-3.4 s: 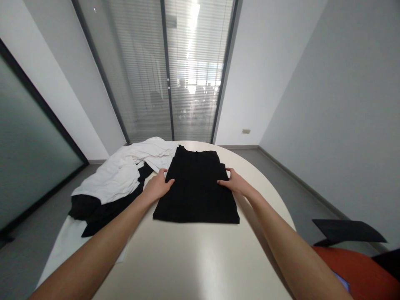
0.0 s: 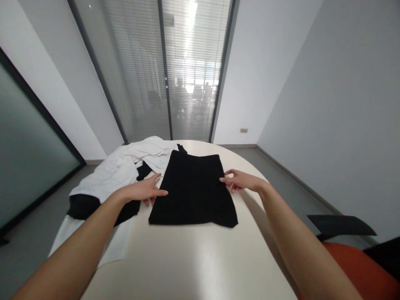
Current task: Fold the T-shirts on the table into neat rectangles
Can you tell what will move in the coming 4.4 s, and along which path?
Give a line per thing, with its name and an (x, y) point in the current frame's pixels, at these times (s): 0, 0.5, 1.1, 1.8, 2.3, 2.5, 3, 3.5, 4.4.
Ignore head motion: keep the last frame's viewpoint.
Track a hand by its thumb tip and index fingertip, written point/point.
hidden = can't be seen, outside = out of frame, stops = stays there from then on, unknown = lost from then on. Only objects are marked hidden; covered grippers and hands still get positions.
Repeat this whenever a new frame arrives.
folded black garment: (194, 188) (194, 188) (194, 182) (193, 182) (194, 184) (195, 185) (196, 186) (196, 187) (196, 198)
left hand: (168, 193)/(161, 174) (165, 206)/(167, 184) (170, 188)/(167, 177) (162, 206)/(171, 187) (166, 204)/(170, 192) (167, 206)/(171, 194) (166, 187)/(167, 183) (171, 188)/(166, 180) (175, 164)/(172, 167)
right hand: (220, 178)/(222, 174) (219, 182)/(221, 172) (219, 175)/(221, 169) (232, 212)/(218, 182) (230, 206)/(221, 189) (231, 213)/(226, 203) (225, 191)/(222, 187) (220, 183)/(220, 176) (213, 164)/(216, 164)

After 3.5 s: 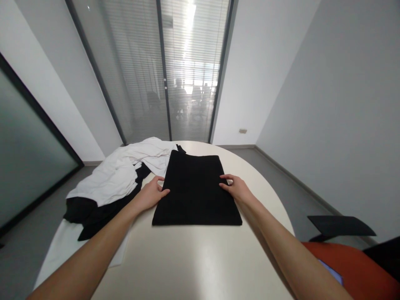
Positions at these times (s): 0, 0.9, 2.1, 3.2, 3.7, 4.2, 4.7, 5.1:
folded black garment: (196, 188) (196, 199) (198, 199) (197, 215) (193, 194) stops
left hand: (170, 190)/(165, 181) (174, 165)/(172, 168) (165, 175)/(166, 171) (165, 190)/(164, 193) (167, 177)/(164, 174) (163, 183)/(164, 175) (164, 181)/(164, 174) (164, 178)/(165, 173)
right hand: (220, 184)/(220, 178) (213, 165)/(216, 165) (232, 180)/(229, 175) (225, 186)/(231, 192) (215, 171)/(217, 176) (221, 182)/(216, 171) (219, 180)/(215, 172) (218, 178)/(213, 172)

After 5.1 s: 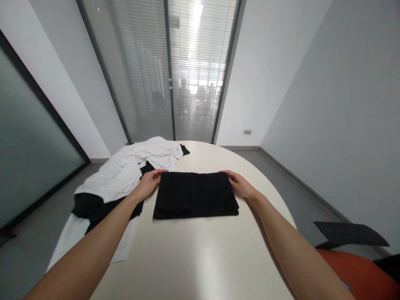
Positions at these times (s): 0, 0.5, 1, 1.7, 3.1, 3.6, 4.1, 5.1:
left hand: (168, 178)/(168, 172) (168, 177)/(169, 172) (166, 177)/(165, 173) (170, 184)/(165, 174) (164, 189)/(169, 192) (166, 182)/(165, 175) (163, 185)/(166, 173) (169, 179)/(168, 173)
right hand: (222, 179)/(217, 173) (220, 182)/(216, 172) (228, 183)/(225, 175) (230, 188)/(224, 172) (233, 198)/(228, 191) (234, 190)/(223, 171) (221, 180)/(218, 174) (220, 179)/(218, 175)

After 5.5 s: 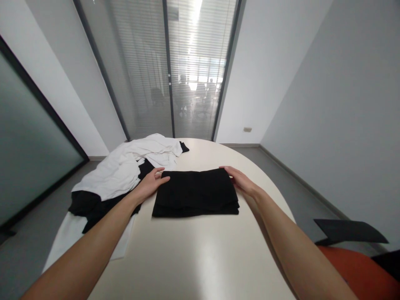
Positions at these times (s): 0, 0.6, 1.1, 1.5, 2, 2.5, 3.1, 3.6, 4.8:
folded black garment: (196, 193) (195, 193) (195, 193) (194, 193) (193, 193) (195, 193) (202, 193) (205, 189) (224, 183)
left hand: (169, 175)/(167, 169) (176, 210)/(176, 202) (174, 219)/(175, 211) (170, 221)/(171, 212) (168, 215)/(172, 209) (163, 211)/(172, 206) (166, 199)/(175, 196) (173, 180)/(170, 178) (196, 180)/(191, 169)
right hand: (224, 170)/(220, 169) (219, 211)/(211, 195) (218, 206)/(225, 209) (205, 227)/(191, 194) (194, 232)/(182, 202) (212, 181)/(211, 177) (225, 178)/(224, 171) (228, 178)/(230, 177) (231, 164)/(236, 175)

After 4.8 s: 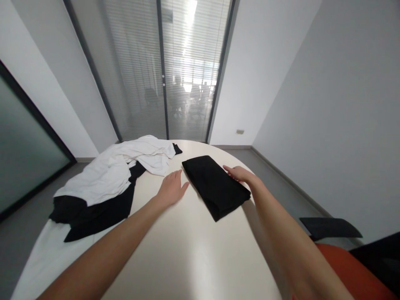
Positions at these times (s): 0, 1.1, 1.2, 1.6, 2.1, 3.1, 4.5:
folded black garment: (216, 185) (231, 170) (234, 168) (236, 166) (236, 168) (234, 171) (234, 171)
white T-shirt: (111, 170) (111, 170) (111, 170) (111, 170) (111, 170) (128, 169) (183, 184)
left hand: (188, 182)/(183, 172) (180, 183)/(180, 176) (180, 183)/(180, 176) (180, 183)/(180, 176) (179, 184)/(179, 177) (187, 190)/(193, 182) (157, 191)/(156, 175)
right hand: (222, 166)/(227, 177) (236, 155)/(239, 159) (239, 155)/(242, 158) (219, 156)/(225, 150) (217, 167)/(216, 159) (192, 178)/(187, 177) (204, 181)/(201, 179)

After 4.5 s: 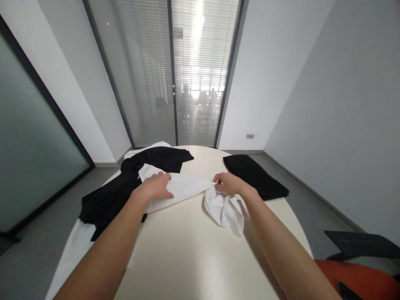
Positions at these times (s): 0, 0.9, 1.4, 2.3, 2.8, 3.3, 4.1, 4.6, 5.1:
white T-shirt: (195, 189) (205, 183) (203, 181) (202, 179) (197, 177) (205, 180) (203, 178) (199, 182) (197, 184)
left hand: (172, 196)/(171, 180) (197, 182)/(197, 170) (192, 175)/(190, 159) (170, 154)/(172, 152) (153, 152)/(159, 145) (201, 176)/(190, 147) (179, 154)/(182, 160) (184, 154)/(188, 154) (163, 152)/(163, 150)
right hand: (218, 187)/(214, 185) (208, 160)/(204, 163) (225, 158)/(222, 159) (241, 148)/(236, 151) (237, 165)/(236, 161) (225, 154)/(224, 159) (224, 161)/(224, 162) (226, 166)/(222, 166) unknown

